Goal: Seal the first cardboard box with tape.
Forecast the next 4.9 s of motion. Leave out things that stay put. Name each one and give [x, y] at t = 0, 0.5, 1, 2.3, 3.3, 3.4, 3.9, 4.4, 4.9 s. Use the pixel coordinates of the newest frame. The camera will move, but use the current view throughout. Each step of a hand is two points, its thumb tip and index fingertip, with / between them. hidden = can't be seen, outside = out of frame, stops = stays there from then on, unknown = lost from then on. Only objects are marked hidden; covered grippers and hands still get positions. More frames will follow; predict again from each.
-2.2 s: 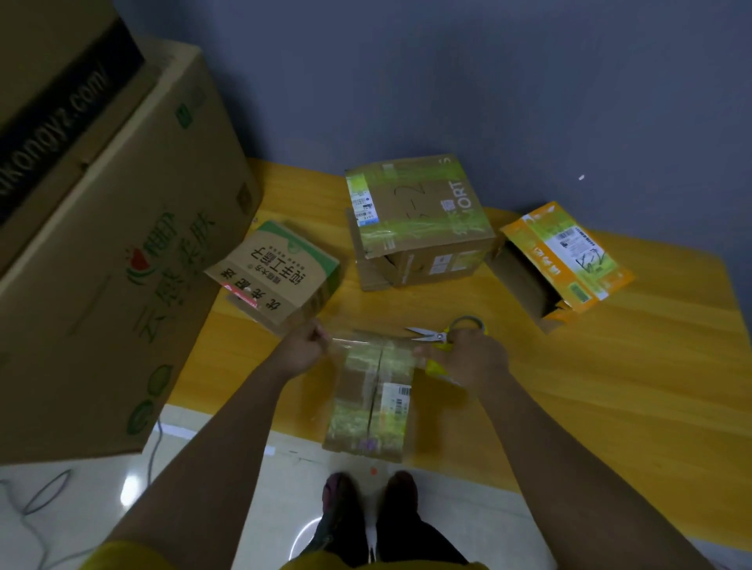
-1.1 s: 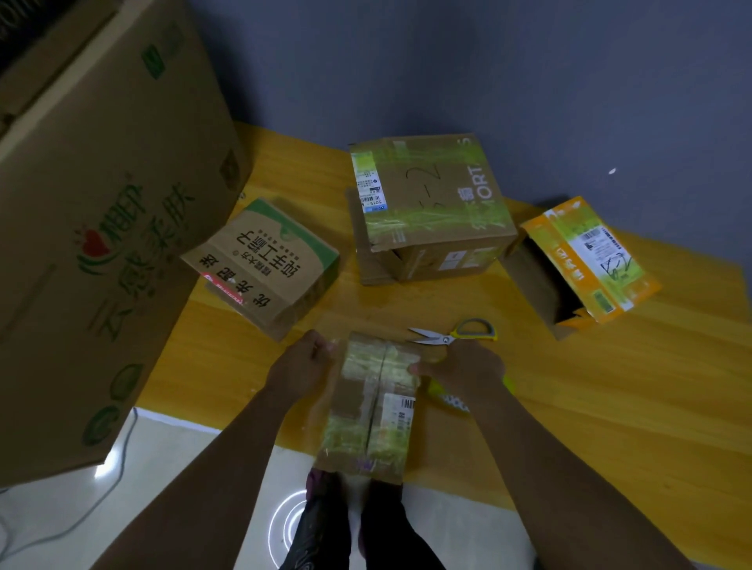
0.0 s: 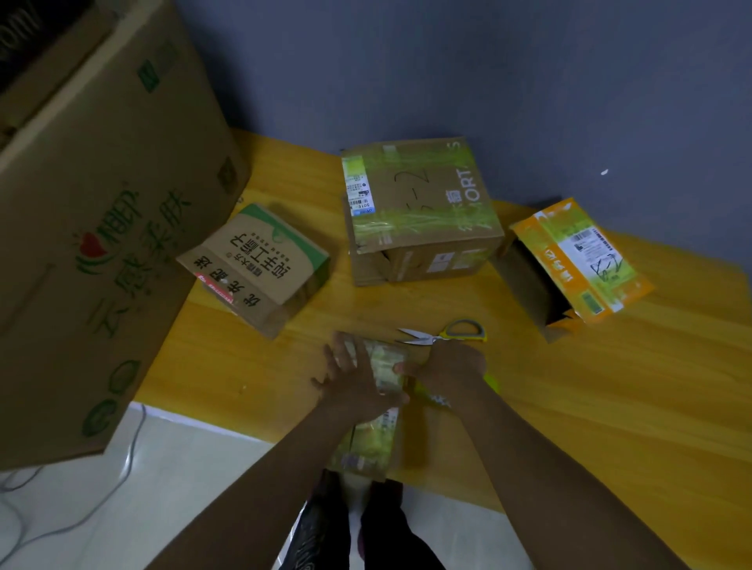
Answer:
small taped cardboard box: [369, 408] [372, 411] [329, 399] [312, 360] [333, 378] [335, 380] [341, 370] [343, 379] [324, 375]
yellow tape roll: [452, 388] [453, 385] [409, 370] [400, 416] [394, 379] [388, 370] [443, 443] [439, 429] [404, 382]
left hand: [409, 392]/[358, 334] [405, 396]/[361, 327] [344, 363]/[342, 325] [315, 354]/[328, 327] [342, 360]/[330, 348] [362, 378]/[332, 345] [365, 407]/[337, 336] [367, 404]/[335, 332] [324, 359]/[318, 346]
right hand: [394, 365]/[432, 372] [446, 365]/[447, 347] [379, 336]/[428, 341] [383, 376]/[408, 374] [376, 332]/[408, 366] [378, 339]/[385, 363] [426, 395]/[457, 429] [415, 389]/[446, 417] [397, 351]/[403, 358]

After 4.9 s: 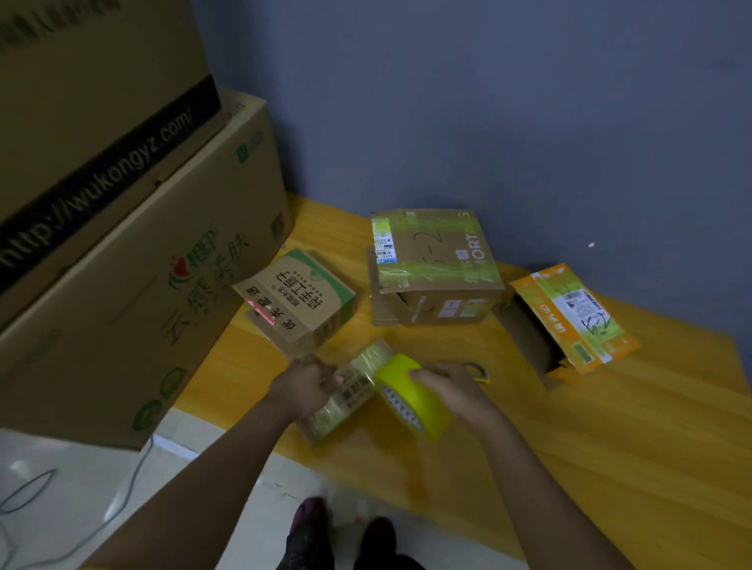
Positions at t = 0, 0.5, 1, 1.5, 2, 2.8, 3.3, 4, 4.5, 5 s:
small taped cardboard box: [343, 391] [332, 369] [350, 419] [353, 423] [354, 404] [354, 374] [356, 375] [356, 377] stops
yellow tape roll: [412, 396] [392, 383] [431, 445] [409, 444] [431, 445] [457, 440] [461, 439] stops
left hand: [345, 375]/[339, 367] [350, 382]/[332, 339] [350, 381]/[347, 377] [364, 413]/[352, 378] [381, 427]/[350, 358] [381, 417]/[370, 354] [392, 393]/[386, 348] [453, 420]/[391, 357] [467, 419]/[396, 364] [449, 411]/[398, 364]
right hand: [409, 368]/[413, 377] [388, 348]/[394, 375] [410, 403]/[431, 422] [399, 412]/[425, 430] [424, 418]/[442, 441] [440, 406]/[463, 409] [451, 401]/[461, 424] [464, 380]/[471, 368] [467, 391]/[493, 370] [462, 393]/[487, 376]

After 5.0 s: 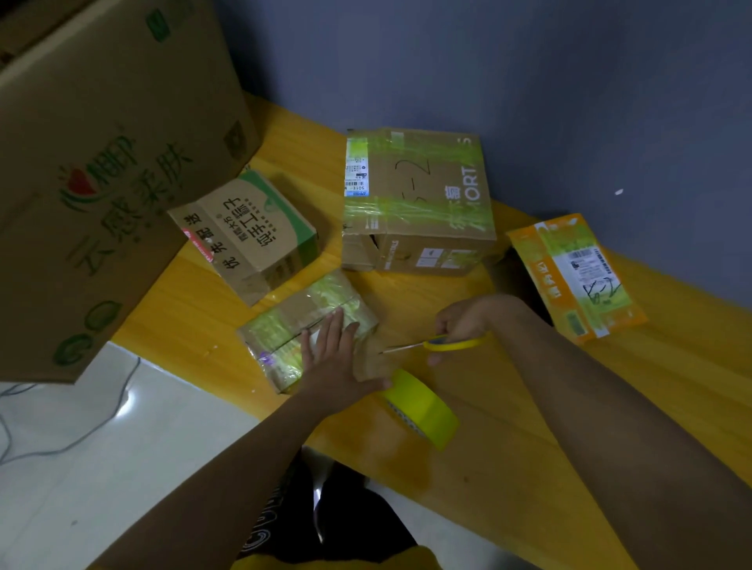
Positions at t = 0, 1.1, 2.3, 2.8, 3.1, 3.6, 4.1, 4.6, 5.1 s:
small taped cardboard box: [308, 329] [307, 327] [312, 332] [312, 333] [318, 338] [313, 334] [317, 337] [310, 353] [320, 343]
yellow tape roll: [419, 408] [419, 409] [536, 446] [526, 439] stops
yellow-handled scissors: [432, 344] [444, 331] [445, 339] stops
left hand: [397, 383]/[357, 318] [394, 395]/[357, 315] [411, 374]/[416, 349] [332, 300]/[341, 271] [329, 306]/[339, 277] [331, 308]/[329, 264] [333, 309]/[332, 287] [341, 299]/[318, 282] [362, 273]/[363, 263]
right hand: [422, 360]/[454, 343] [445, 332]/[460, 321] [494, 467]/[516, 445] [372, 349]/[394, 353] [374, 344]/[393, 343] [344, 322]/[382, 316] [353, 327]/[386, 321] [331, 313]/[368, 317] [395, 336]/[418, 325]

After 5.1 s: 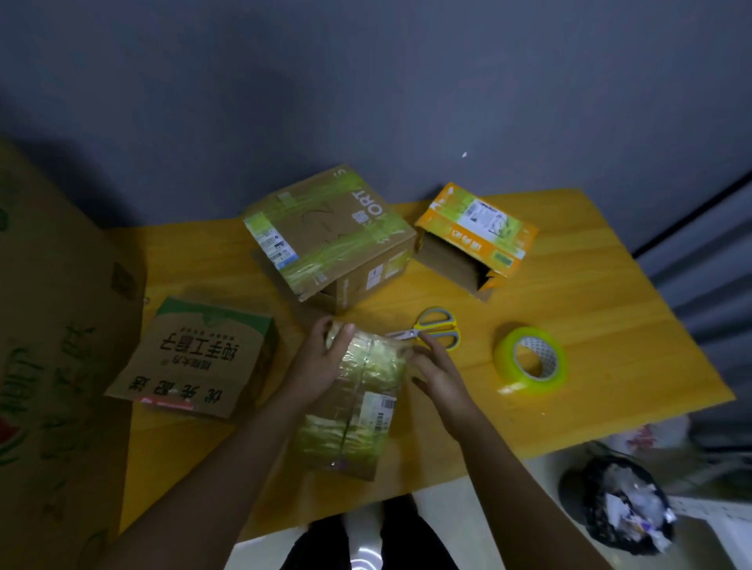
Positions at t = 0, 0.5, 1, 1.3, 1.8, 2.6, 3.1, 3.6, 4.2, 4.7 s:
small taped cardboard box: [353, 402] [409, 400] [412, 407] stops
yellow tape roll: [530, 360] [537, 360] [538, 357] [560, 341] [547, 290] [510, 231] [528, 248] [532, 297] [487, 348] [512, 431]
left hand: [351, 321]/[337, 313] [386, 341]/[352, 343] [516, 367]/[501, 336] [526, 340]/[522, 331] [531, 277]/[522, 260] [488, 199]/[488, 206] [475, 243]/[521, 241] [500, 249]/[512, 267] [428, 310]/[414, 328] [375, 426]/[368, 448]
right hand: [408, 352]/[415, 332] [538, 396]/[540, 364] [555, 394]/[532, 362] [567, 361]/[550, 336] [562, 328]/[553, 307] [530, 306]/[516, 259] [552, 311]/[547, 269] [572, 345]/[549, 300] [505, 373]/[492, 348] [480, 416]/[497, 404]

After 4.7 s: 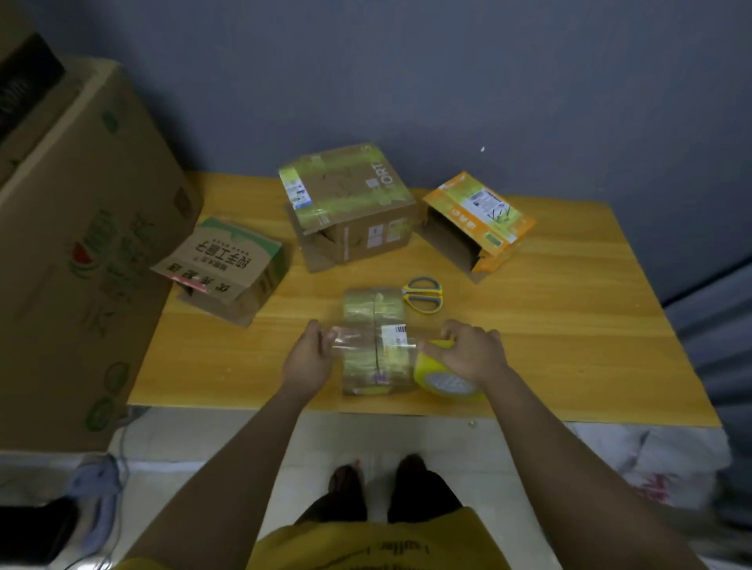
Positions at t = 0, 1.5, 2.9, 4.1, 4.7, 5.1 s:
small taped cardboard box: [376, 341] [376, 341] [361, 321] [338, 321] [352, 335] [350, 331]
yellow tape roll: [448, 368] [447, 368] [404, 330] [413, 355] [396, 343] [392, 337]
left hand: [330, 332]/[321, 345] [332, 367]/[327, 369] [370, 370]/[364, 310] [348, 335]/[332, 311] [330, 328]/[327, 314] [333, 358]/[337, 318]
right hand: [417, 341]/[440, 343] [401, 351]/[436, 346] [369, 318]/[380, 298] [373, 337]/[402, 337] [371, 337]/[400, 332] [386, 316]/[399, 335]

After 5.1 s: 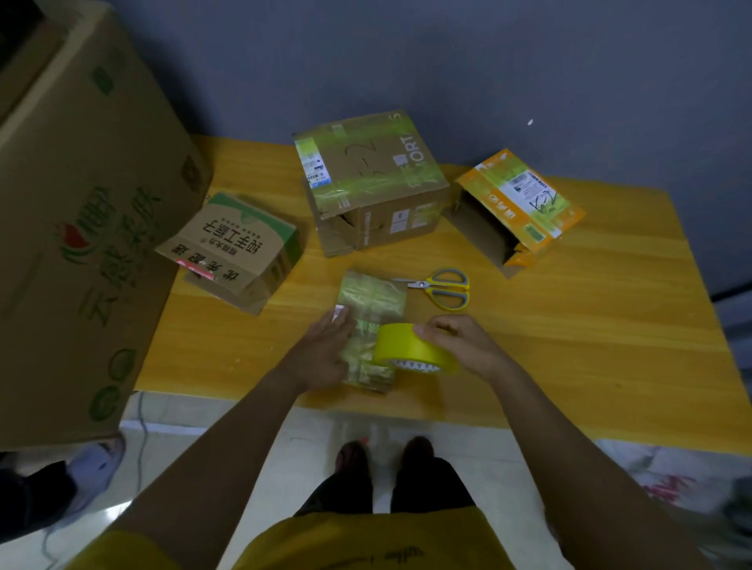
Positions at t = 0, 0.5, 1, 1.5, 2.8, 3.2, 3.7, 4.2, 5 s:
small taped cardboard box: [368, 329] [374, 332] [376, 331] [369, 327] [377, 320] [370, 318] [378, 318] [377, 312] [375, 305]
yellow tape roll: [416, 348] [480, 383] [485, 373] [457, 370] [432, 377] [441, 346] [446, 348] [450, 352] [490, 355]
left hand: [348, 360]/[354, 315] [368, 381]/[356, 319] [407, 349]/[358, 316] [401, 332]/[354, 309] [393, 339]/[358, 291] [352, 318]/[336, 289] [319, 339]/[321, 305] [401, 316]/[389, 298] [401, 319]/[389, 286]
right hand: [411, 326]/[423, 344] [438, 355]/[473, 369] [438, 351]/[450, 347] [421, 346]/[461, 361] [426, 345]/[449, 365] [418, 332]/[449, 342] [409, 337]/[449, 339] [407, 335]/[448, 346] [455, 338]/[480, 333]

